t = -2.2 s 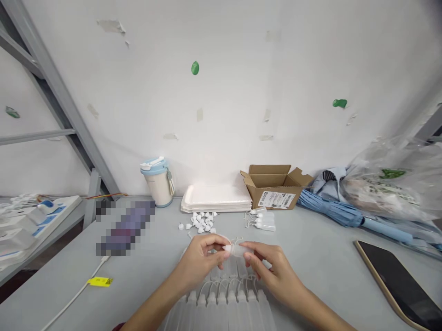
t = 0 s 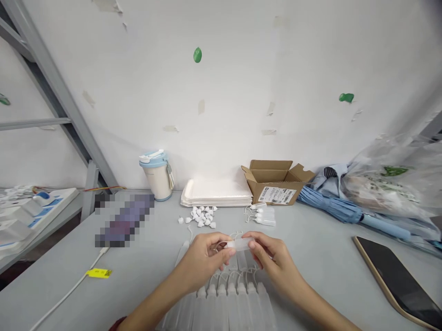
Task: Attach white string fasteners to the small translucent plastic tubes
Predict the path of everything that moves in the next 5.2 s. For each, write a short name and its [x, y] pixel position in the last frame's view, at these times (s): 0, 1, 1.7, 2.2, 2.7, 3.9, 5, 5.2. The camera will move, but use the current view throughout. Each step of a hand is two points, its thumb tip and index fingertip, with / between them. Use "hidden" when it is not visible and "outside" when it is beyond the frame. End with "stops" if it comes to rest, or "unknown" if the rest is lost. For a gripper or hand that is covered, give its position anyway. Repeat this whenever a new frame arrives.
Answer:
translucent plastic tube: [242, 244] [243, 245] [239, 249] [244, 248] [243, 248] [242, 249] [271, 227] [269, 227]
white cap fastener: [231, 245] [231, 247] [228, 249] [234, 248] [232, 248] [231, 249] [261, 224] [261, 224]
left hand: [238, 248]/[237, 252] [235, 243]/[232, 265] [232, 239]/[232, 269] [237, 254]/[231, 272] [233, 239]/[225, 270] [232, 241]/[229, 264] [180, 220]/[182, 218] [183, 221]/[185, 220]
right hand: [250, 242]/[240, 242] [252, 246]/[246, 251] [248, 253]/[241, 250] [249, 244]/[247, 259] [249, 259]/[241, 246] [247, 251]/[239, 253] [272, 228]/[268, 226] [272, 229]/[268, 225]

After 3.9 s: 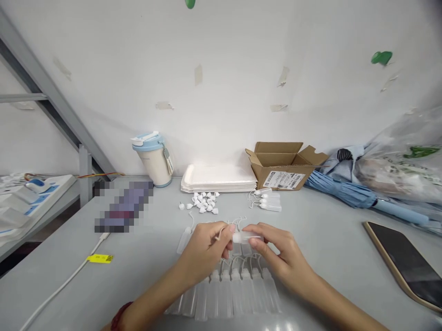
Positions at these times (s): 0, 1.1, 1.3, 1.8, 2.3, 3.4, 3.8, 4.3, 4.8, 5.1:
translucent plastic tube: [247, 237] [275, 211] [274, 212] [272, 212] [276, 211] [281, 213] stops
white cap fastener: [235, 237] [265, 209] [265, 209] [264, 209] [268, 210] stops
white cap fastener: [182, 206] [180, 206] [182, 207] [183, 208] [185, 208] [204, 205] [218, 215] [233, 231] [238, 238] [238, 239]
left hand: [235, 227]/[232, 250] [179, 206]/[182, 203] [183, 207]/[185, 206] [184, 208]/[185, 207] [186, 209]/[187, 210] [205, 208]/[206, 197] [220, 216]/[218, 208] [237, 231]/[237, 229] [240, 239]/[239, 237] [241, 241]/[237, 234]
right hand: [252, 238]/[243, 239] [276, 212]/[272, 210] [276, 213]/[272, 209] [274, 215]/[266, 209] [286, 215]/[269, 209] [255, 240]/[245, 245] [251, 237]/[242, 234] [256, 261]/[242, 265] [256, 259]/[249, 277] [256, 255]/[248, 275]

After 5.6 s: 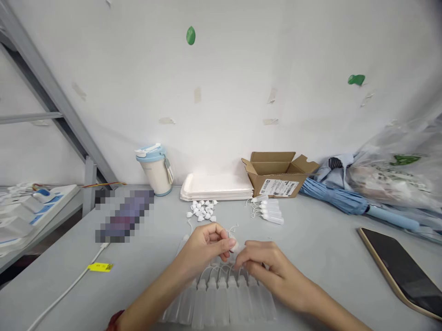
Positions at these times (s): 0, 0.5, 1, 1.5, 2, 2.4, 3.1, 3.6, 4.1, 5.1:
translucent plastic tube: [239, 249] [239, 245] [238, 249] [241, 245] [241, 252] [239, 254] [242, 251] [246, 253] [245, 252] [245, 237]
white cap fastener: [233, 246] [235, 243] [234, 246] [223, 246] [234, 250] [233, 253] [237, 250] [240, 253] [240, 252] [232, 239]
left hand: [236, 240]/[227, 244] [237, 239]/[235, 245] [242, 243]/[237, 265] [241, 253]/[243, 249] [241, 254]/[240, 271] [237, 249]/[234, 268] [241, 245]/[237, 269] [242, 254]/[239, 274] [245, 255]/[244, 270] [235, 234]/[239, 257]
right hand: [246, 264]/[234, 277] [245, 255]/[239, 269] [246, 257]/[243, 271] [250, 246]/[248, 256] [250, 253]/[247, 265] [249, 262]/[244, 280] [252, 254]/[251, 266] [253, 253]/[254, 263] [252, 250]/[252, 260] [249, 237]/[243, 238]

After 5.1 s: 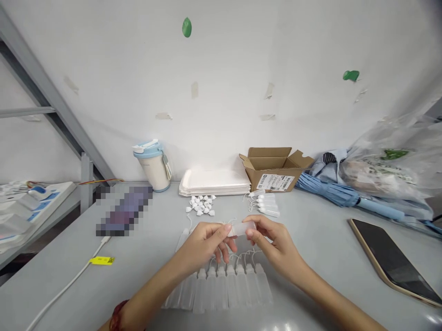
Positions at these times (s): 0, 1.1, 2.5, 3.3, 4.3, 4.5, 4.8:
translucent plastic tube: [242, 229] [242, 233] [239, 237] [266, 211] [275, 216] [275, 216] [279, 214]
white cap fastener: [230, 231] [230, 232] [231, 236] [255, 210] [266, 216] [267, 216] [271, 214]
left hand: [233, 225]/[236, 247] [232, 227]/[232, 251] [232, 227]/[219, 249] [189, 203]/[195, 203] [186, 209]/[193, 211] stops
right hand: [246, 228]/[241, 229] [244, 236]/[240, 235] [241, 233]/[240, 250] [264, 211]/[259, 210] [274, 220]/[278, 216] [274, 219]/[277, 216] [279, 216]/[278, 213]

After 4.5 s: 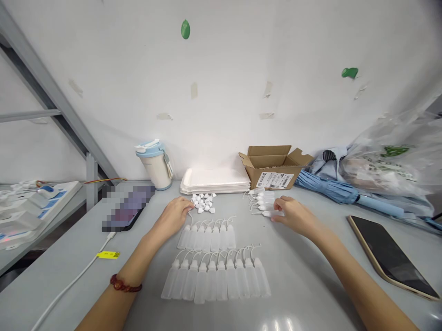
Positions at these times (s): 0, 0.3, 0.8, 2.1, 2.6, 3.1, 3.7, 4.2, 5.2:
translucent plastic tube: [231, 237] [231, 237] [231, 237] [236, 231] [236, 229] [232, 233] [235, 227] [237, 230] [238, 232]
white cap fastener: [190, 208] [190, 208] [188, 209] [214, 216] [220, 219] [224, 224] [221, 218] [224, 224] [225, 226]
left hand: [188, 207]/[195, 209] [187, 208]/[195, 210] [184, 209]/[192, 212] [214, 220]/[219, 214] [224, 222]/[221, 218] [228, 226]/[227, 223] [225, 221]/[226, 219] [228, 222]/[223, 234] [229, 225]/[228, 232]
right hand: [274, 217]/[277, 213] [278, 213]/[278, 210] [277, 212]/[276, 211] [238, 236]/[230, 239] [239, 239]/[232, 242] [242, 250]/[235, 256] [242, 224]/[242, 234] [243, 220]/[242, 230] [245, 225]/[239, 232]

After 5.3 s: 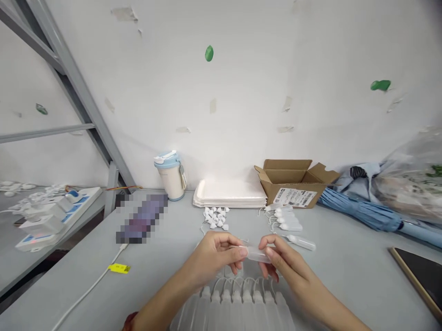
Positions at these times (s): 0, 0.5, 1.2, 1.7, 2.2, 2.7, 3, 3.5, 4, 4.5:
translucent plastic tube: [257, 255] [258, 252] [259, 249] [259, 250] [259, 252] [263, 253] [261, 255] [261, 254] [260, 257] [265, 261]
white cap fastener: [244, 250] [245, 250] [245, 248] [245, 253] [246, 252] [249, 255] [249, 258] [249, 255] [249, 260] [252, 259]
left hand: [250, 252]/[249, 257] [248, 249]/[247, 255] [250, 246]/[248, 261] [252, 255]/[253, 263] [246, 241]/[250, 261] [253, 253]/[246, 271] [257, 264]/[253, 265] [255, 255]/[249, 282] [253, 264]/[247, 279] [252, 251]/[244, 280]
right hand: [267, 247]/[260, 256] [260, 255]/[256, 249] [262, 250]/[255, 253] [265, 250]/[258, 255] [266, 253]/[257, 250] [269, 253]/[261, 252] [268, 250]/[262, 259] [268, 251]/[261, 259] [265, 247]/[270, 266] [264, 261]/[253, 256]

